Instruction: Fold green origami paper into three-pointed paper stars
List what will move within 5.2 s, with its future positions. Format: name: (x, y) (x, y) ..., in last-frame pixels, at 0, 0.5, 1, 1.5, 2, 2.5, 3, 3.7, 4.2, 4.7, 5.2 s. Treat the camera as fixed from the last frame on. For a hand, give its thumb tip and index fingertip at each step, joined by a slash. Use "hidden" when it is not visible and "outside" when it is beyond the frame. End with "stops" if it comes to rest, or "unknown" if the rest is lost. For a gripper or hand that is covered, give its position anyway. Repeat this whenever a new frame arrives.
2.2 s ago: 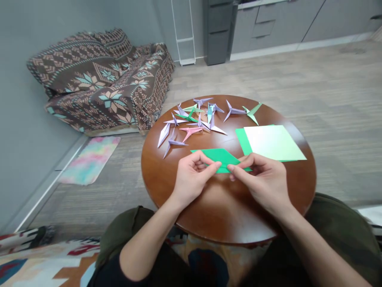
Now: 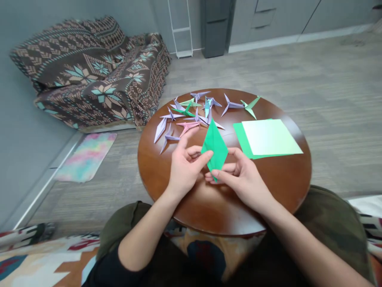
green folded origami paper: (214, 149) (216, 147) (216, 146) (219, 148) (219, 147) (218, 144) (225, 170) (216, 166) (216, 169) (212, 173) (219, 179)
left hand: (217, 152)/(201, 130) (223, 159)/(218, 156) (221, 155)/(213, 149) (223, 164)/(225, 157) (223, 166)/(223, 153) (222, 163)/(217, 148) (219, 171)/(223, 158) (224, 160)/(218, 162) (220, 156)/(211, 161) (210, 148)/(199, 161) (221, 159)/(211, 165)
right hand: (210, 170)/(218, 160) (214, 166)/(219, 177) (214, 183)/(216, 184) (216, 176)/(222, 180) (215, 180)/(223, 179) (211, 178)/(224, 178) (225, 169)/(225, 161) (215, 170)/(222, 172) (215, 172)/(226, 180) (211, 178)/(219, 185) (212, 173)/(218, 173)

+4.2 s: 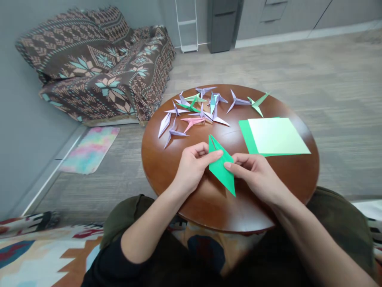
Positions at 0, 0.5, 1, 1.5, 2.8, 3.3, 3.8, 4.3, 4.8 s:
green folded origami paper: (221, 165) (217, 169) (224, 175) (226, 176) (229, 177) (224, 166) (219, 178) (225, 133) (212, 140)
left hand: (226, 152)/(217, 157) (216, 144)/(204, 156) (227, 155)/(216, 161) (219, 145)/(214, 151) (226, 153)/(219, 159) (226, 154)/(220, 161) (230, 172)/(227, 174) (220, 143)/(222, 145) (223, 146)/(217, 153)
right hand: (221, 168)/(231, 177) (216, 174)/(224, 181) (217, 169)/(223, 169) (219, 168)/(224, 173) (226, 166)/(229, 171) (229, 166)/(233, 170) (224, 162)/(226, 162) (241, 144)/(249, 142) (228, 159)/(241, 154)

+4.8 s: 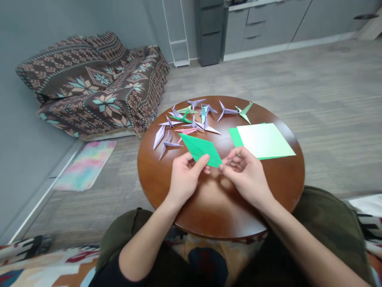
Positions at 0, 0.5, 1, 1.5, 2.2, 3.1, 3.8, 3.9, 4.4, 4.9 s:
green folded origami paper: (202, 151) (215, 170) (213, 170) (213, 170) (218, 180) (225, 187) (229, 194) (229, 192) (230, 193) (223, 183)
left hand: (212, 155)/(208, 162) (224, 180)/(222, 174) (212, 168)/(211, 167) (217, 165)/(211, 164) (210, 157)/(206, 165) (222, 166)/(212, 170) (220, 175)/(211, 178) (218, 174)/(211, 177) (213, 166)/(209, 168) (208, 166)/(204, 169)
right hand: (218, 167)/(229, 161) (219, 165)/(226, 151) (221, 165)/(222, 170) (217, 170)/(221, 175) (212, 176)/(218, 181) (215, 171)/(218, 176) (213, 177)/(218, 182) (213, 176)/(218, 181) (215, 175)/(218, 181) (221, 176)/(221, 180)

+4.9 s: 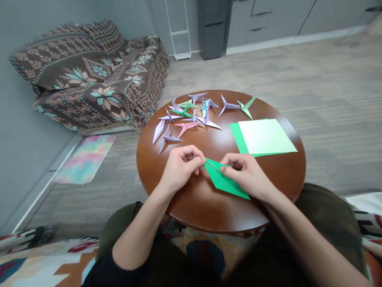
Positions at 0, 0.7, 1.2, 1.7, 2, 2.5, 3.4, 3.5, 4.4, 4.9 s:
green folded origami paper: (223, 178) (221, 173) (223, 160) (211, 154) (213, 152) (212, 154) (216, 157) (216, 157) (216, 177) (216, 178)
left hand: (208, 160)/(204, 163) (205, 162)/(201, 162) (194, 152)/(195, 159) (213, 151)/(215, 145) (216, 157)/(217, 144) (215, 153)/(215, 141) (216, 157)/(203, 149) (216, 157)/(203, 150) (224, 162)/(226, 169) (228, 167)/(225, 169)
right hand: (221, 170)/(221, 175) (215, 172)/(219, 173) (225, 157)/(226, 162) (222, 161)/(215, 164) (219, 161)/(217, 166) (218, 160)/(220, 160) (219, 162)/(219, 162) (219, 162)/(219, 162) (221, 160)/(221, 161) (224, 158)/(219, 163)

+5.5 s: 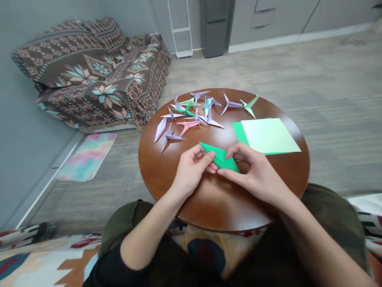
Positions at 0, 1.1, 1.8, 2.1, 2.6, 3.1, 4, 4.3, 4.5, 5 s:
green folded origami paper: (221, 159) (222, 157) (223, 156) (223, 159) (228, 164) (228, 163) (229, 158) (230, 159) (228, 160) (224, 173)
left hand: (219, 152)/(214, 157) (223, 158)/(218, 157) (221, 157)/(216, 156) (223, 163)/(213, 148) (213, 163)/(210, 161) (215, 160)/(204, 155) (222, 157)/(217, 158) (219, 155)/(215, 158) (215, 154)/(211, 156) (223, 158)/(216, 160)
right hand: (218, 171)/(227, 162) (221, 164)/(224, 163) (221, 164)/(221, 156) (220, 167)/(223, 166) (226, 171)/(226, 173) (226, 169)/(226, 171) (223, 164)/(221, 163) (223, 163)/(224, 169) (222, 166)/(224, 172) (216, 167)/(217, 171)

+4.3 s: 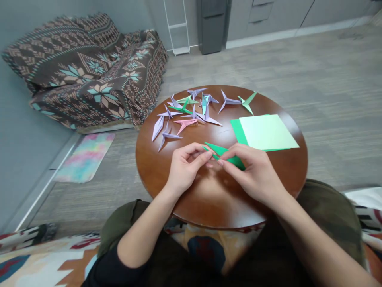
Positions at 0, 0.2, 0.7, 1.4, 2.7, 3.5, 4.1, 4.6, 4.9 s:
green folded origami paper: (227, 156) (226, 158) (221, 171) (217, 163) (217, 172) (213, 169) (213, 174) (208, 169) (209, 179)
left hand: (217, 153)/(213, 156) (213, 152)/(209, 154) (220, 156)/(214, 158) (219, 165)/(216, 161) (221, 166)/(218, 167) (216, 165)/(210, 168) (224, 164)/(218, 166) (216, 167)/(216, 171) (218, 171)/(218, 175)
right hand: (221, 161)/(222, 167) (219, 163)/(222, 169) (214, 165)/(215, 169) (231, 153)/(233, 160) (220, 167)/(220, 173) (228, 161)/(228, 166) (223, 160)/(225, 168) (229, 169)/(223, 166) (225, 171)/(224, 174)

